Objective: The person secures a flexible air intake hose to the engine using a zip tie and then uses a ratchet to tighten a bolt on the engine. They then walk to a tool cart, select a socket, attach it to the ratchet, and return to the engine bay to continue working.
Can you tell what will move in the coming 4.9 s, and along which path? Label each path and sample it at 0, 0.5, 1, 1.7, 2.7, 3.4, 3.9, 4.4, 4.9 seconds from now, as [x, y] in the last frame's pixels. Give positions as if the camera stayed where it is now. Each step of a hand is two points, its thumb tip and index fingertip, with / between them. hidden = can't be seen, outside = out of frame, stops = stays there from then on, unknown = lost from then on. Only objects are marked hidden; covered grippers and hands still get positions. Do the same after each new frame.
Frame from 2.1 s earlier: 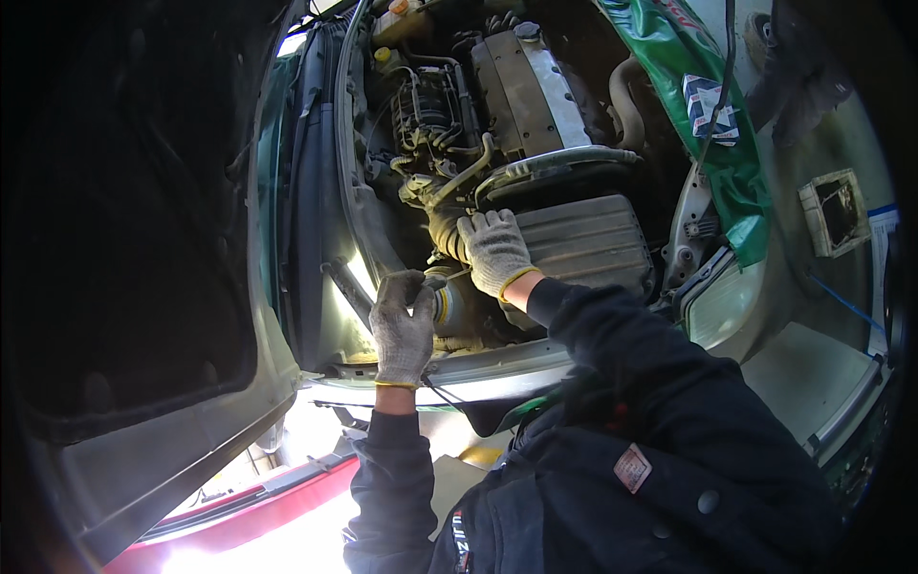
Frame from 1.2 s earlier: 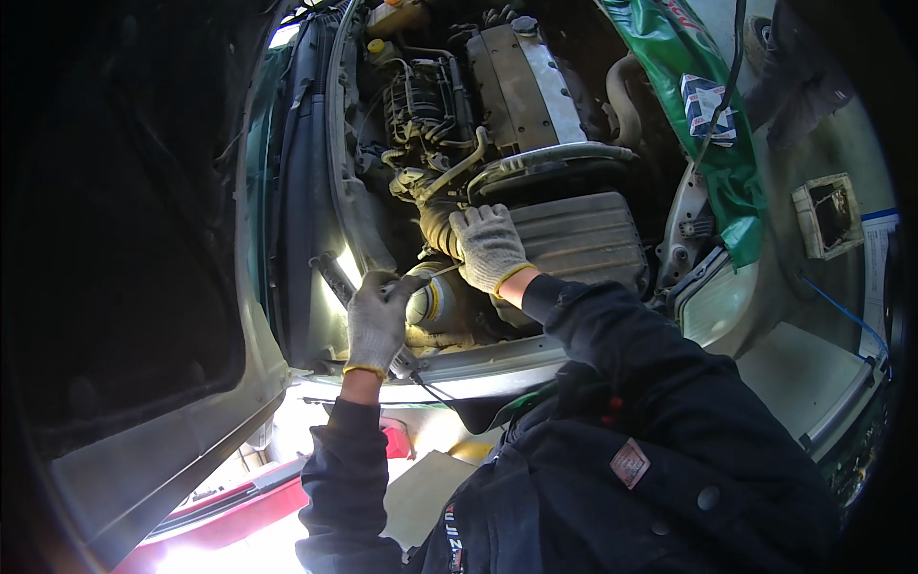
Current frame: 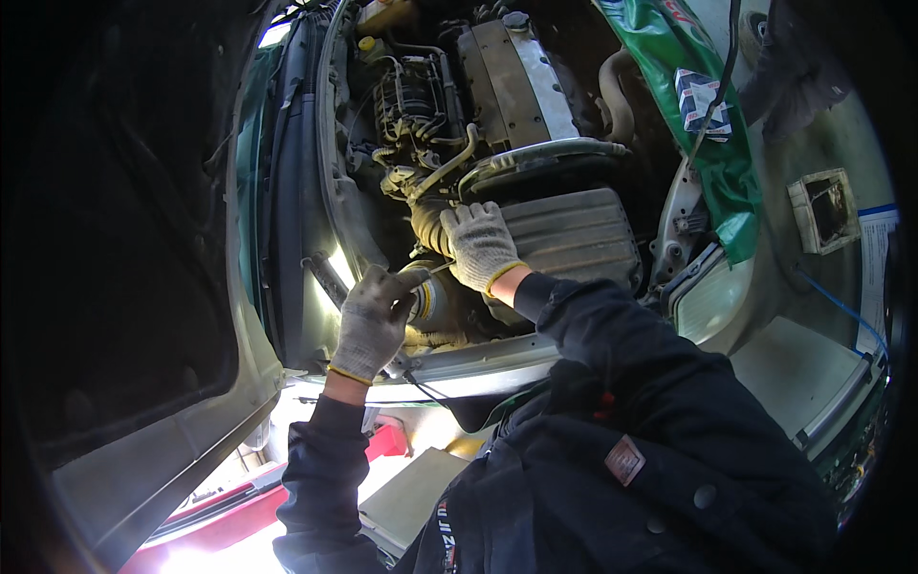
left hand: [419, 292]/[407, 265] [406, 294]/[389, 279] [418, 293]/[407, 271] [414, 296]/[418, 283] [411, 282]/[393, 284] [408, 302]/[405, 280] [410, 298]/[402, 270] [404, 300]/[398, 275] [418, 291]/[406, 281]

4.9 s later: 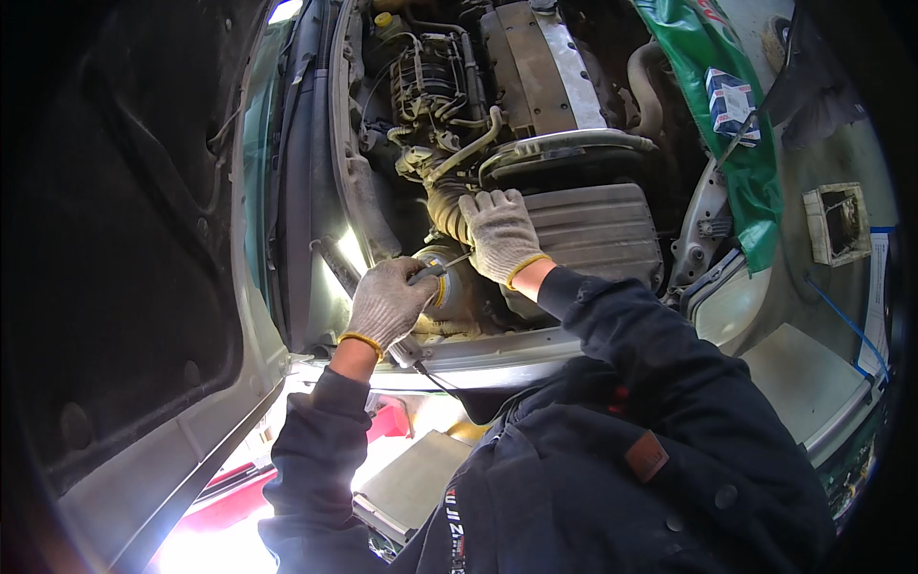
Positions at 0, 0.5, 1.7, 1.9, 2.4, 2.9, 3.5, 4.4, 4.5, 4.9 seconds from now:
dark-handled screwdriver: [436, 270] [435, 271] [436, 269] [437, 268] [438, 262] [388, 168] [389, 161] [389, 162] [389, 163] [405, 144]
left hand: [433, 280]/[420, 268] [432, 283]/[417, 271] [429, 268]/[421, 263] [434, 269]/[417, 276] [432, 265]/[416, 259] [379, 161]/[363, 152] [381, 144]/[366, 146] [377, 147]/[363, 150] [379, 145]/[362, 149] [409, 127]/[380, 128]
right hand: [479, 240]/[472, 207] [475, 245]/[469, 203] [474, 248]/[469, 202] [475, 245]/[471, 205] [470, 252]/[468, 202] [452, 163]/[452, 157] [461, 175]/[455, 161] stops

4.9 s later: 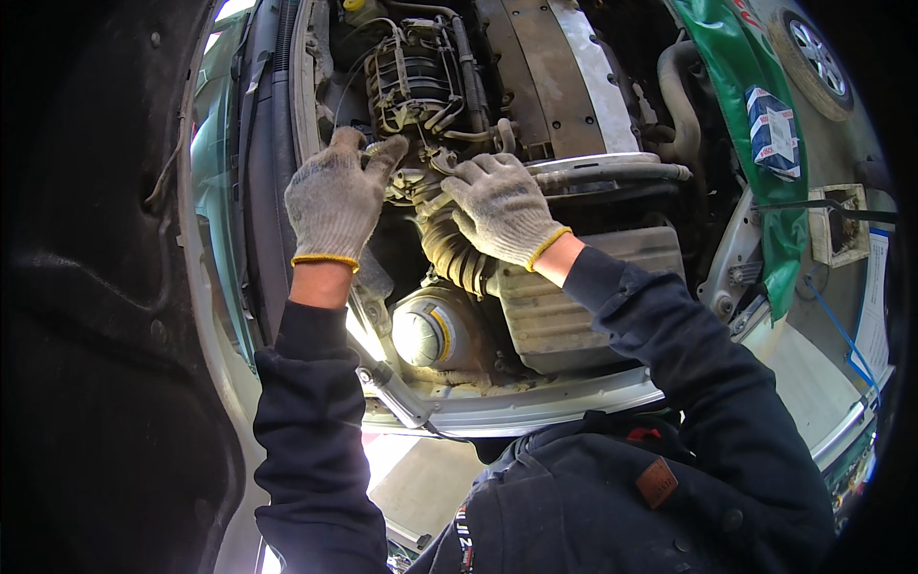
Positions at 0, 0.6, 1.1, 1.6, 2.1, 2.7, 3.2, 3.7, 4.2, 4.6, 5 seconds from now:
dark-handled screwdriver: [390, 172] [395, 180] [395, 189] [395, 192] hidden hidden [411, 180] [412, 179] [412, 178] [409, 181] [407, 184]
left hand: [395, 151]/[357, 151] [402, 210]/[407, 202] [407, 196]/[411, 193] [409, 197]/[411, 194] [415, 214]/[416, 194] [411, 210]/[417, 200] [410, 213]/[411, 197] [410, 211]/[413, 197] [410, 211]/[413, 196] [410, 202]/[411, 195] [409, 198]/[408, 192]
right hand: [461, 211]/[454, 187] [394, 162]/[385, 148] [400, 177]/[380, 158] [404, 179]/[388, 162] [389, 177]/[388, 148] [388, 183]/[392, 147] [417, 164]/[412, 136] [414, 192]/[400, 149] [390, 171]/[404, 137] [421, 181]/[389, 150] [424, 176]/[383, 147]

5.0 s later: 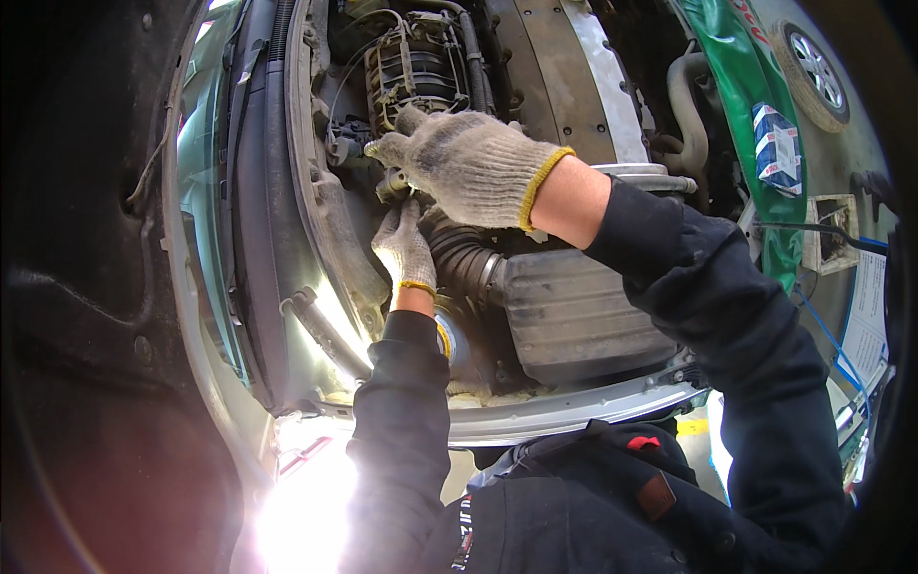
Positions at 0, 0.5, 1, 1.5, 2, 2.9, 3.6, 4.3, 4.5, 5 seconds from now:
dark-handled screwdriver: [412, 187] [412, 185] [413, 184] hidden hidden [422, 183] [422, 180] [423, 183] [425, 186] [439, 190]
right hand: [430, 179]/[387, 146] [407, 184]/[380, 153] [419, 160]/[422, 142] [427, 191]/[429, 159] [412, 197]/[418, 178] [422, 174]/[437, 141] [427, 173]/[427, 143] [432, 177]/[430, 149] [433, 181]/[434, 155] [449, 195]/[460, 175]

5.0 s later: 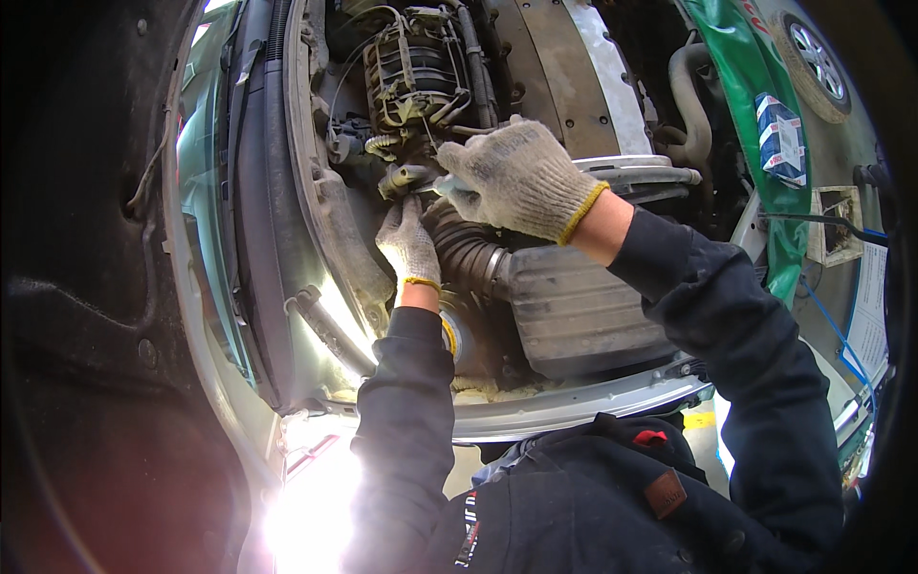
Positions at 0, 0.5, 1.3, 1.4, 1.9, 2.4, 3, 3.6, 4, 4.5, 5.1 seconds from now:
dark-handled screwdriver: [442, 185] [423, 177] [417, 180] [416, 180] [412, 182] [437, 182] [469, 184] [631, 350] [632, 430] [618, 497] [795, 518]
corded LED work light: [341, 343] [341, 343] [341, 343] [341, 343] [341, 343] [341, 343] [341, 343] [339, 329] [368, 403] [455, 493] [577, 512]
left hand: [410, 195]/[409, 188] [406, 199]/[407, 190] [404, 198]/[409, 191] [405, 199]/[411, 191] [405, 196]/[412, 190] [406, 198]/[410, 191] [394, 214]/[398, 204] [399, 369]/[374, 362] [436, 460]/[415, 453] [499, 528]/[491, 520] [581, 542]/[576, 537]
right hand: [451, 191]/[462, 170] [425, 160]/[430, 139] [418, 175]/[409, 155] [413, 178]/[402, 160] [422, 165]/[430, 143] [404, 178]/[412, 151] [460, 162]/[487, 151] [614, 401]/[611, 391] [612, 452]/[613, 454] [597, 506]/[603, 514] [791, 519]/[791, 521]

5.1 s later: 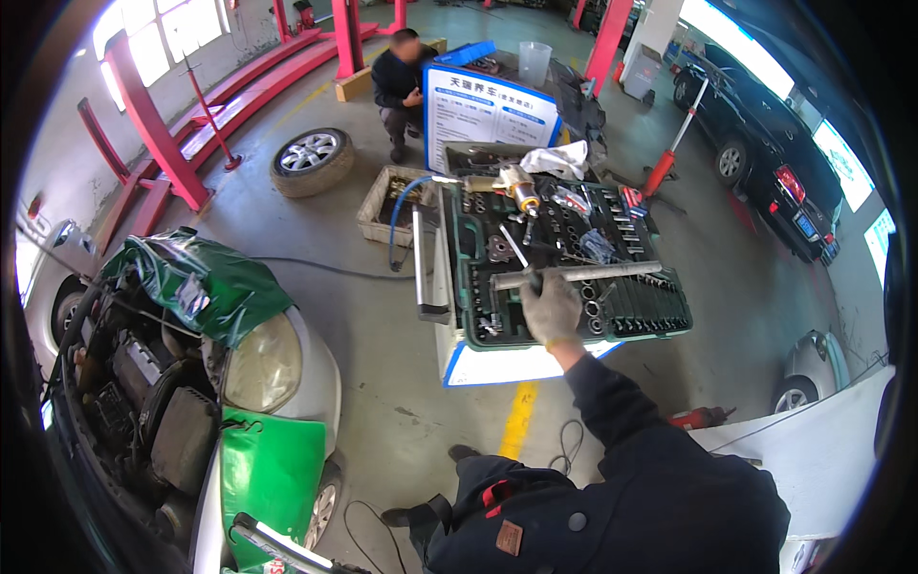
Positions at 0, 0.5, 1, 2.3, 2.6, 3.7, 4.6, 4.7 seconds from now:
corded LED work light: [287, 548] [365, 549] outside hidden outside hidden hidden hidden
left hand: [356, 573]/outside [432, 566]/[420, 564] outside outside outside [285, 464]/[293, 469] [223, 382]/[238, 388] [212, 376]/[224, 380]
right hand: [527, 281]/[538, 278] [524, 264]/[528, 257] [421, 540]/[419, 527] [467, 561]/[465, 540] [473, 526]/[475, 507] [295, 332]/[294, 361] [189, 325]/[199, 283] [192, 316]/[201, 279]

